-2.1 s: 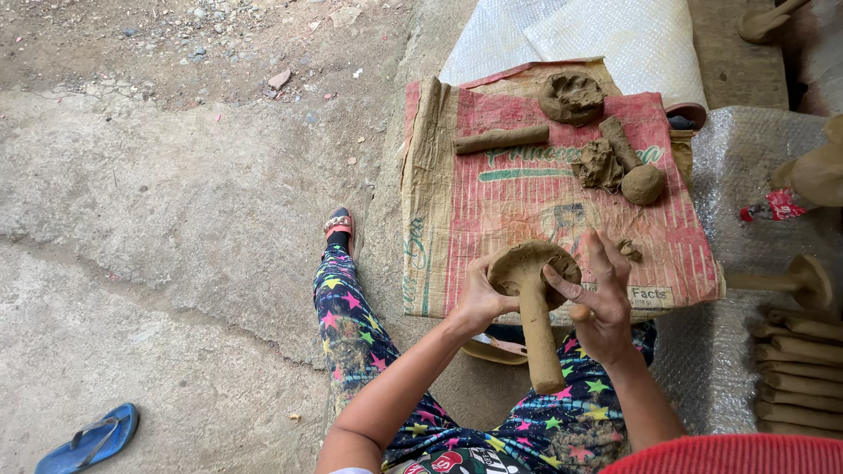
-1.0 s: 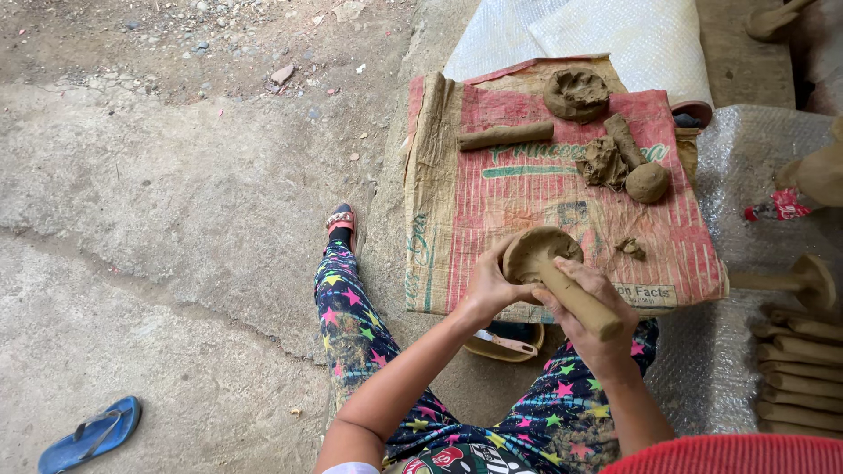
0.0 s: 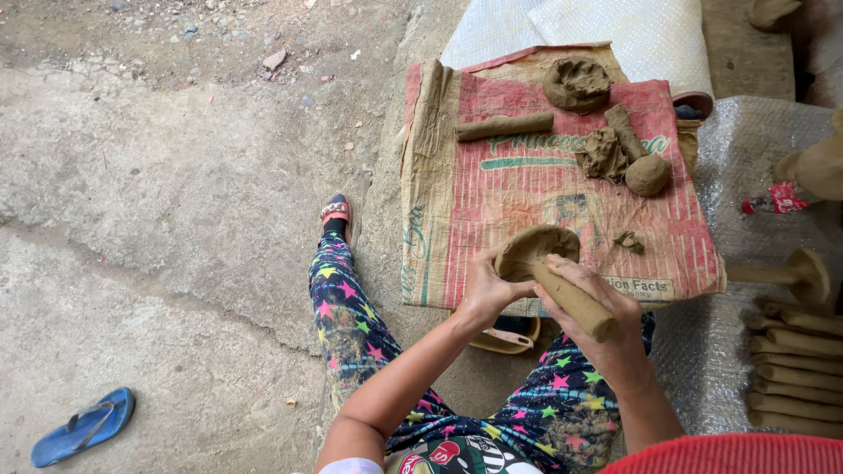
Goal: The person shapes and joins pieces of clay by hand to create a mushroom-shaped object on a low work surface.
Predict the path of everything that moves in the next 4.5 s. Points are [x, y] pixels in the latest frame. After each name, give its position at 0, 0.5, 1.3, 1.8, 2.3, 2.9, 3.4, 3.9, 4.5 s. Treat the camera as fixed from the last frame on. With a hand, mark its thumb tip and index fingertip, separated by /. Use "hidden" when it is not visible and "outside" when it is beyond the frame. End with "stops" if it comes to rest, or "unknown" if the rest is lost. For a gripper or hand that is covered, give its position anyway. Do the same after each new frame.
clay mushroom: [549, 274] [547, 276] [551, 308] [550, 307] [546, 297] [542, 305] [541, 298] [537, 301] [527, 293]
left hand: [546, 287]/[536, 249] [545, 297]/[540, 242] [548, 316]/[554, 263] [545, 317]/[549, 269] [545, 314]/[548, 265] [538, 312]/[541, 267] [539, 309]/[538, 265] [537, 311]/[539, 269] [524, 301]/[526, 262]
right hand: [539, 291]/[551, 267] [567, 319]/[573, 274] [583, 270]/[579, 259] [569, 276]/[570, 258] [572, 285]/[567, 257] [556, 290]/[558, 262] [558, 276]/[577, 242] [605, 244]/[604, 236] [628, 250]/[643, 236]

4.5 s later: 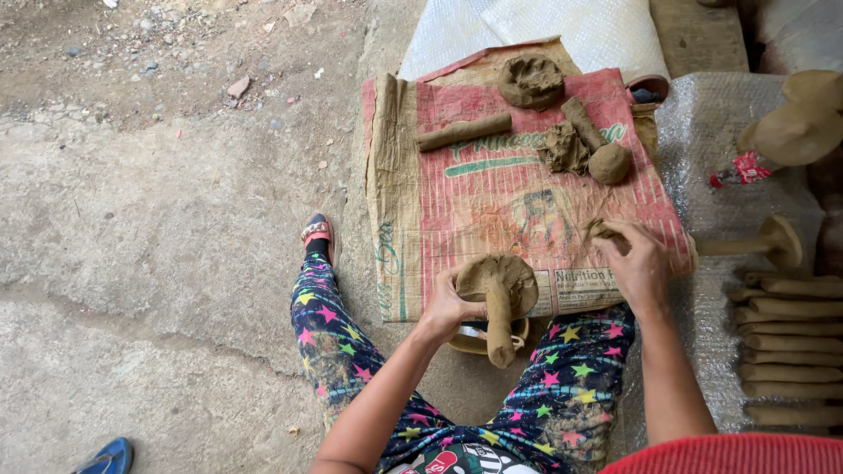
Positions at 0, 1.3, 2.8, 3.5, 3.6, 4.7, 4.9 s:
clay mushroom: [498, 298] [491, 286] [478, 291] [481, 294] [481, 292] [481, 292] [485, 298]
left hand: [496, 306]/[495, 267] [491, 295]/[490, 260] [480, 302]/[470, 257] [484, 302]/[475, 262] [484, 301]/[475, 262] [484, 301]/[474, 260] [488, 306]/[479, 264]
right hand: [596, 243]/[607, 227] [548, 173]/[555, 142] [510, 277]/[513, 268] [489, 269]/[514, 248] [491, 268]/[516, 246] [509, 268]/[518, 253] [498, 273]/[499, 255]

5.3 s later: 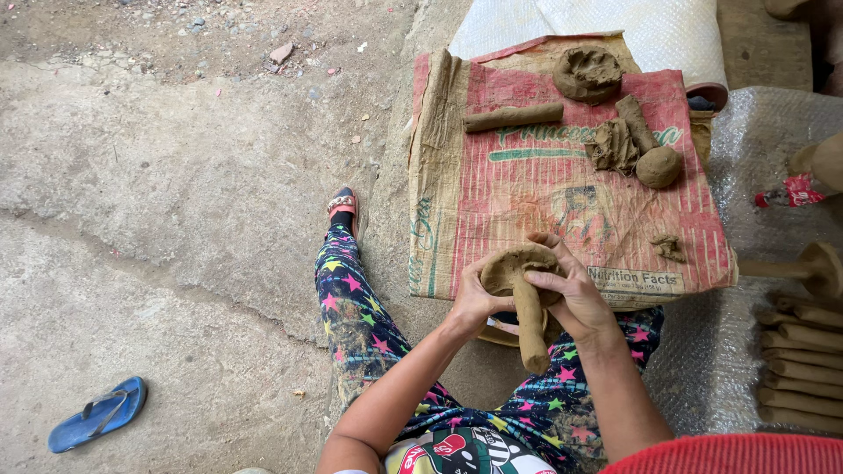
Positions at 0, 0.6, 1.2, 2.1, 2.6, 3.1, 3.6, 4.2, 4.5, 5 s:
clay mushroom: [524, 295] [531, 293] [526, 285] [524, 289] [524, 278] [536, 285] [532, 303] [533, 287] [553, 237] [525, 282]
left hand: [527, 303]/[522, 258] [526, 302]/[528, 257] [523, 299]/[524, 248] [522, 300]/[527, 252] [519, 299]/[523, 246] [525, 296]/[532, 251] [527, 310]/[531, 263] [532, 294]/[533, 246] [528, 292]/[525, 248] [530, 290]/[518, 238]
right hand: [531, 275]/[534, 239] [539, 262]/[542, 226] [562, 245]/[549, 236] [562, 293]/[539, 263] [557, 280]/[536, 259] [576, 285]/[548, 259] [585, 302]/[542, 284] [612, 218]/[591, 193] [253, 284]/[94, 427] [581, 241]/[567, 219]

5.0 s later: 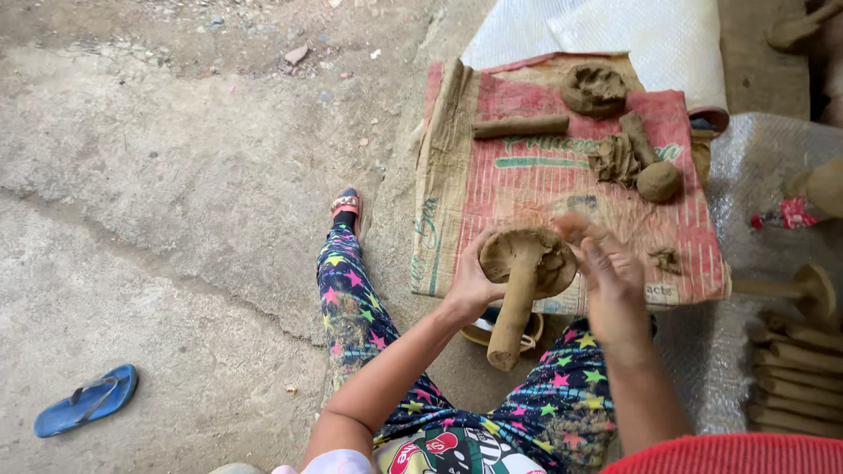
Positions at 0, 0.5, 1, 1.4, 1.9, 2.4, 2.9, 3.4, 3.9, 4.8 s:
clay mushroom: [523, 280] [532, 295] [525, 292] [525, 289] [522, 294] [530, 304] [532, 303] [527, 299] [521, 291] [531, 313]
left hand: [528, 288]/[517, 237] [537, 295]/[517, 253] [533, 294]/[516, 252] [530, 292]/[510, 257] [532, 304]/[523, 254] [535, 308]/[527, 269] [536, 309]/[527, 267] [534, 301]/[526, 260] [533, 293]/[518, 251] [533, 326]/[525, 275]
right hand: [578, 239]/[565, 217] [565, 256]/[559, 244] [545, 272]/[552, 246] [540, 267]/[556, 239] [562, 256]/[557, 242] [555, 263]/[547, 254] [545, 274]/[542, 253] [570, 268]/[552, 251] [544, 286]/[549, 251] [544, 291]/[559, 245]

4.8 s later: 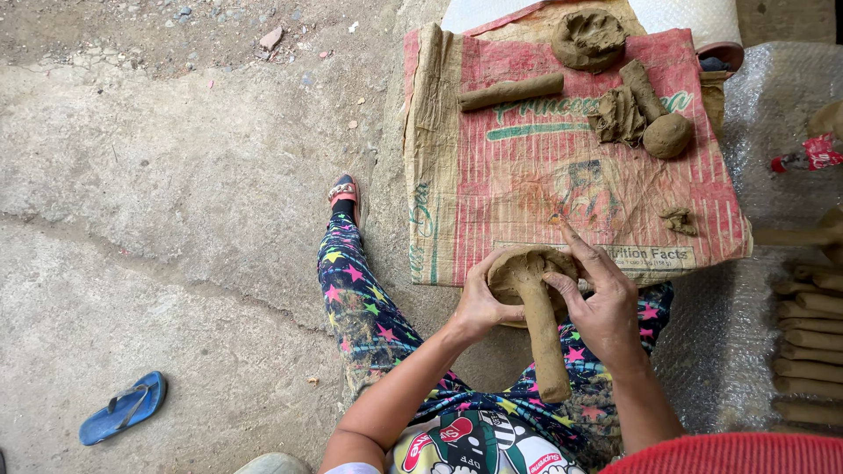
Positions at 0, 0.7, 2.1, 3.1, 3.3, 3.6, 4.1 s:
clay mushroom: [535, 300] [536, 306] [537, 302] [517, 297] [515, 285] [532, 296] [532, 293]
left hand: [538, 313]/[529, 257] [536, 318]/[533, 259] [533, 318]/[535, 263] [522, 315]/[533, 261] [527, 300]/[514, 243] [539, 303]/[515, 251] [541, 304]/[521, 252]
right hand: [548, 278]/[564, 228] [542, 288]/[551, 232] [547, 267]/[557, 239] [577, 318]/[568, 286] [560, 281]/[568, 248] [543, 271]/[561, 234] [566, 253]/[576, 230]

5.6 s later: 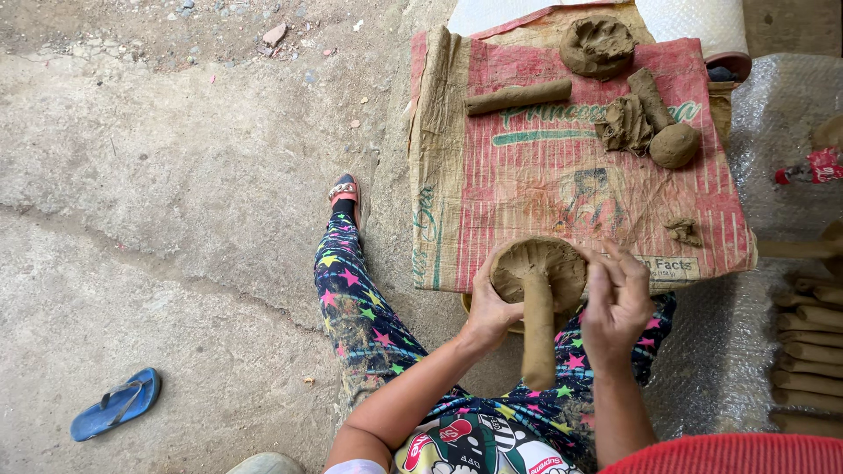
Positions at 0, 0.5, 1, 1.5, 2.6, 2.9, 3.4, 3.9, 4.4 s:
clay mushroom: [537, 294] [541, 300] [540, 314] [543, 313] [542, 326] [542, 333] [539, 298] [552, 283] [553, 280]
left hand: [549, 304]/[525, 245] [548, 310]/[533, 247] [540, 322]/[540, 259] [538, 333]/[548, 267] [532, 347]/[554, 286] [528, 354]/[556, 294] [529, 322]/[544, 261] [544, 293]/[541, 246] [546, 294]/[538, 251]
right hand: [593, 258]/[607, 243] [604, 319]/[567, 292] [599, 314]/[574, 280] [592, 314]/[560, 292] [616, 317]/[558, 321] [574, 323]/[537, 311] [538, 354]/[543, 294] [546, 300]/[562, 279] [546, 295]/[563, 275]

